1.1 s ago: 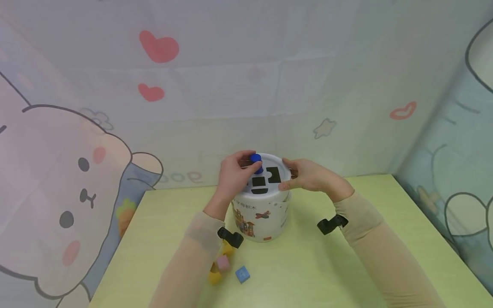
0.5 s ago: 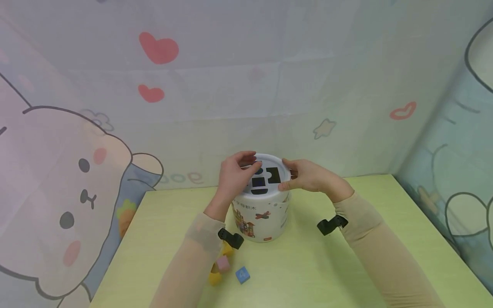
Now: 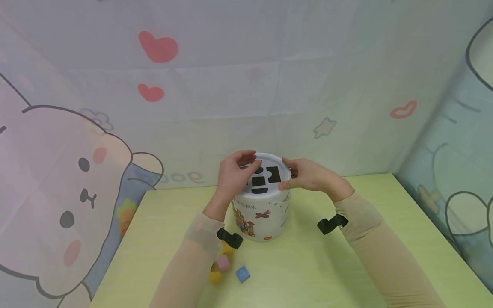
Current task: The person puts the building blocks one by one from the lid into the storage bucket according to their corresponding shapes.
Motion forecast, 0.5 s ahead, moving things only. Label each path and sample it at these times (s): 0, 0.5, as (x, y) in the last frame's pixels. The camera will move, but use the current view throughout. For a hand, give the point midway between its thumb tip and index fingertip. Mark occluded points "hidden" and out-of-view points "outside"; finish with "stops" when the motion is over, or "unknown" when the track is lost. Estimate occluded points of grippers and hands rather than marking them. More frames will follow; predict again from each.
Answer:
left hand: (255, 157) (239, 162)

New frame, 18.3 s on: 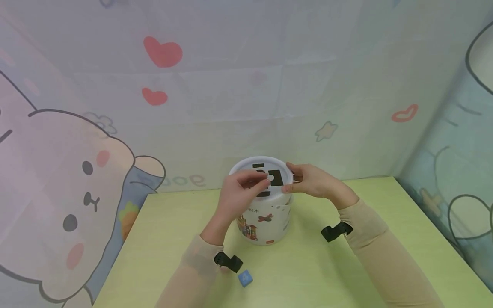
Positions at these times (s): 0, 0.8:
left hand: (265, 179) (229, 226)

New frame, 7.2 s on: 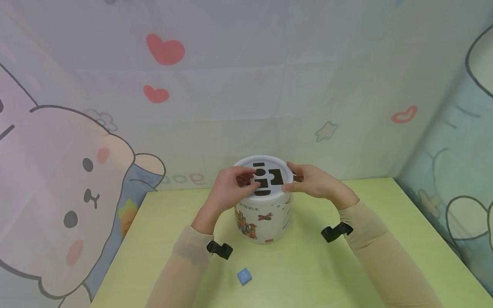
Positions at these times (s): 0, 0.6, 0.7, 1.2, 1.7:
left hand: (255, 178) (255, 178) (254, 179) (244, 189) (247, 236)

